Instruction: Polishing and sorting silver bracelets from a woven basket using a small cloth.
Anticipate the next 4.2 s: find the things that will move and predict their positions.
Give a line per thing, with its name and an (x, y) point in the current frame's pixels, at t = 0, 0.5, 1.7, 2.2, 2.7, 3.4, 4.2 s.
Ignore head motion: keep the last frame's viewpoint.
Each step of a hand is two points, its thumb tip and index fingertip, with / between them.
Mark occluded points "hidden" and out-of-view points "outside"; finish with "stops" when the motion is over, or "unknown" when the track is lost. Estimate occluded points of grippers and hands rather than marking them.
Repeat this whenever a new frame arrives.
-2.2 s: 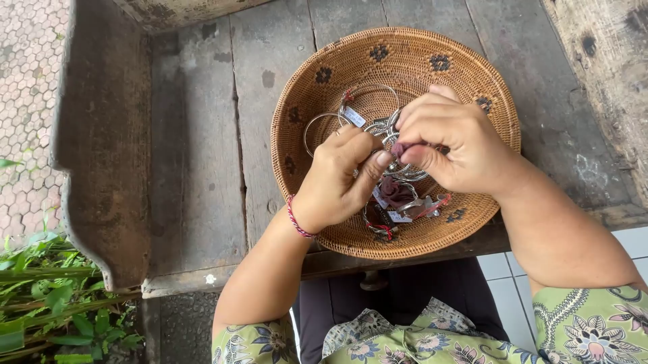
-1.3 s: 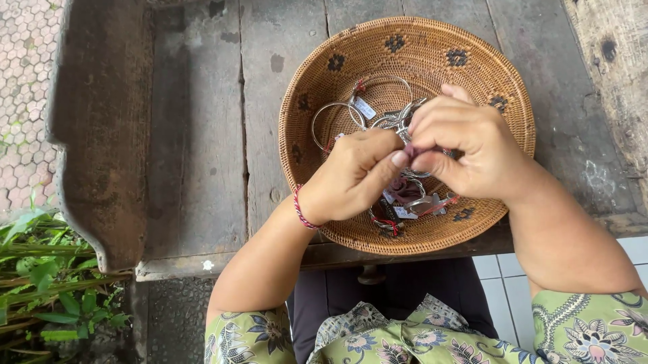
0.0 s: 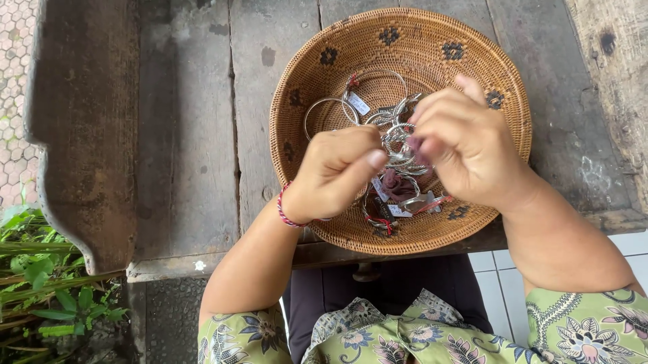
small mauve polishing cloth: (417, 150) (411, 151) (418, 133) (445, 93) (440, 94) (411, 140) (436, 151)
twisted silver bracelet: (399, 158) (384, 133) (404, 133) (424, 131) (421, 125) (398, 130) (411, 159)
left hand: (382, 153)/(363, 175) (352, 128)/(348, 154) (371, 147)/(398, 151) (368, 159)/(399, 157) (372, 153)/(379, 163) (389, 149)/(387, 159) (388, 159)/(396, 174)
right hand: (418, 151)/(420, 153) (413, 159)/(404, 154) (425, 135)/(423, 135) (454, 91)/(441, 86) (448, 98)/(436, 87) (404, 139)/(402, 125) (441, 136)/(431, 170)

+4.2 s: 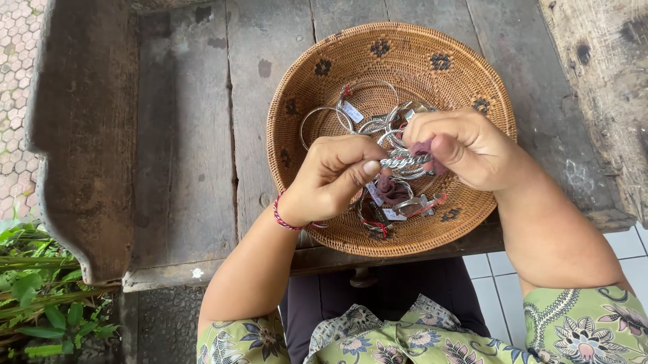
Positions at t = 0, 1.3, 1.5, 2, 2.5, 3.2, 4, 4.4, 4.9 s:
small mauve polishing cloth: (425, 154) (421, 125) (406, 132) (402, 135) (398, 135) (394, 148) (427, 110) (400, 137) (417, 110)
twisted silver bracelet: (402, 161) (398, 136) (396, 144) (394, 145) (390, 140) (392, 123) (409, 144) (391, 142) (407, 140)
left hand: (380, 161)/(388, 176) (376, 147)/(375, 156) (376, 150)/(384, 150) (365, 154)/(384, 152) (361, 158)/(385, 154) (371, 152)/(378, 156) (381, 154)/(384, 160) (375, 152)/(383, 154) (374, 153)/(381, 157)
right hand: (429, 139)/(422, 172) (424, 123)/(408, 111) (408, 135)/(407, 127) (404, 135)/(409, 136) (399, 141)/(408, 139) (389, 153)/(379, 135) (431, 113)/(426, 125) (404, 141)/(402, 138) (416, 113)/(436, 122)

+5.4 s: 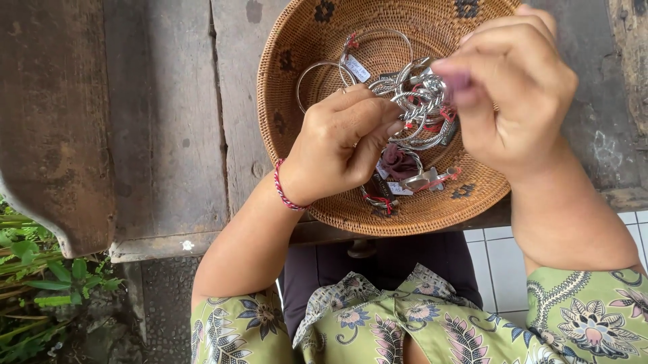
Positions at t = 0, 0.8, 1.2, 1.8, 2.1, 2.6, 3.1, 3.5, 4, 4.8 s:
small mauve polishing cloth: (456, 85) (443, 107) (455, 87) (449, 84) (414, 116) (406, 117) (412, 114) (409, 122) (424, 103) (434, 103)
twisted silver bracelet: (427, 101) (416, 98) (422, 86) (424, 104) (404, 76) (397, 80) (397, 81) (401, 80) (398, 83) (396, 72)
left hand: (391, 121)/(396, 118) (385, 114)/(395, 114) (383, 116)/(395, 117) (396, 121)/(404, 113) (371, 127)/(405, 120) (375, 122)/(399, 118) (386, 120)/(401, 121) (400, 125)/(403, 124) (398, 124)/(395, 132) (394, 104)/(388, 71)
right hand: (461, 86)/(439, 66) (459, 93)/(428, 76) (472, 75)/(440, 60) (455, 85)/(437, 95) (413, 110)/(404, 93) (397, 114)/(395, 91) (401, 102)/(400, 87) (400, 128)/(396, 99) (414, 102)/(405, 89) (428, 103)/(430, 93)

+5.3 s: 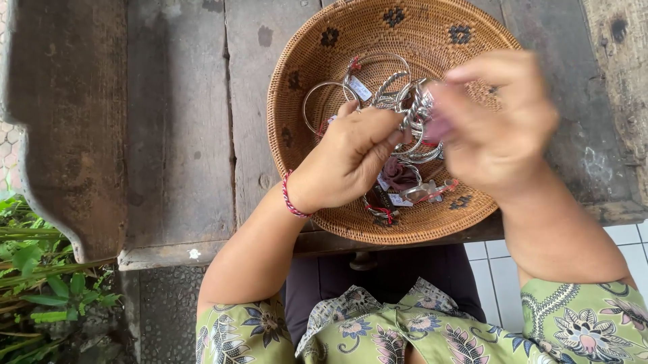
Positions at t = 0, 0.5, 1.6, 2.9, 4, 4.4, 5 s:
small mauve polishing cloth: (437, 126) (412, 132) (418, 124) (422, 125) (407, 138) (415, 122) (409, 137)
twisted silver bracelet: (413, 106) (395, 101) stops
left hand: (394, 135)/(389, 151) (382, 139)/(378, 159) (385, 141)/(378, 162) (393, 140)/(376, 162) (397, 146)/(384, 167) (395, 141)/(392, 156) (391, 142)/(389, 156)
right hand: (426, 101)/(430, 93) (406, 134)/(395, 111) (419, 118)/(401, 104) (417, 122)/(406, 108) (413, 132)/(398, 118) (407, 132)/(401, 114) (408, 134)/(400, 118)

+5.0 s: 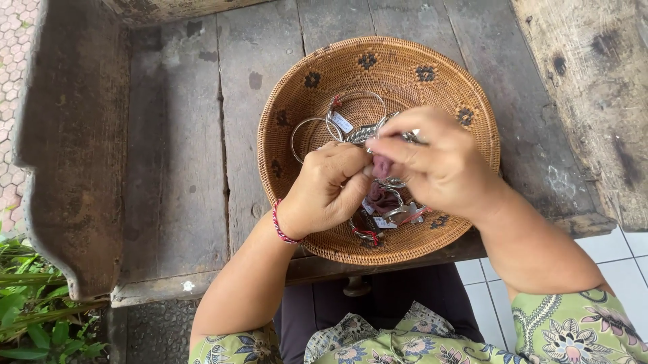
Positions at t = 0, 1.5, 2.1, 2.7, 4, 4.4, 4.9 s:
small mauve polishing cloth: (382, 165) (385, 162) (389, 150) (391, 152) (395, 140) (396, 139) (391, 146)
twisted silver bracelet: (366, 133) (361, 137) (372, 148) (366, 143) (383, 155) (385, 156) (369, 141)
left hand: (368, 170)/(368, 183) (364, 166)/(361, 184) (367, 173)/(368, 185) (370, 170)/(358, 181) (372, 170)/(363, 182) (345, 167)/(376, 169) (349, 163)/(370, 159)
right hand: (380, 162)/(373, 149) (379, 161)/(370, 143) (392, 157)/(381, 138) (389, 148)/(379, 140) (394, 141)/(398, 149) (394, 143)/(395, 144) (389, 146)/(389, 141)

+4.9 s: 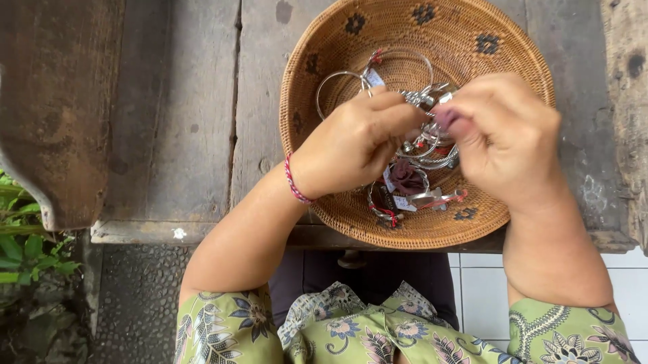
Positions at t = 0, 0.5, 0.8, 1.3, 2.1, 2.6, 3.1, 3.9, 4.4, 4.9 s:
small mauve polishing cloth: (449, 120) (450, 118) (448, 129) (444, 136) (459, 127) (462, 140) (457, 136) (460, 132) (441, 148) (461, 122)
twisted silver bracelet: (423, 109) (424, 110) (428, 126) (427, 122) (425, 96) (424, 98) (423, 93) (426, 95) (430, 92) (424, 94)
left hand: (391, 130)/(419, 131) (413, 130)/(420, 125) (418, 132)/(422, 125) (418, 133)/(431, 122) (424, 140)/(433, 137) (424, 144)/(433, 141) (425, 146)/(425, 147) stops
right hand: (452, 120)/(443, 114) (443, 109)/(440, 91) (448, 128)/(439, 117) (439, 131)/(431, 105) (457, 118)/(448, 105) (448, 139)/(448, 115) (452, 124)/(441, 115) (454, 123)/(450, 103) (425, 138)/(435, 121) (463, 108)/(450, 105)

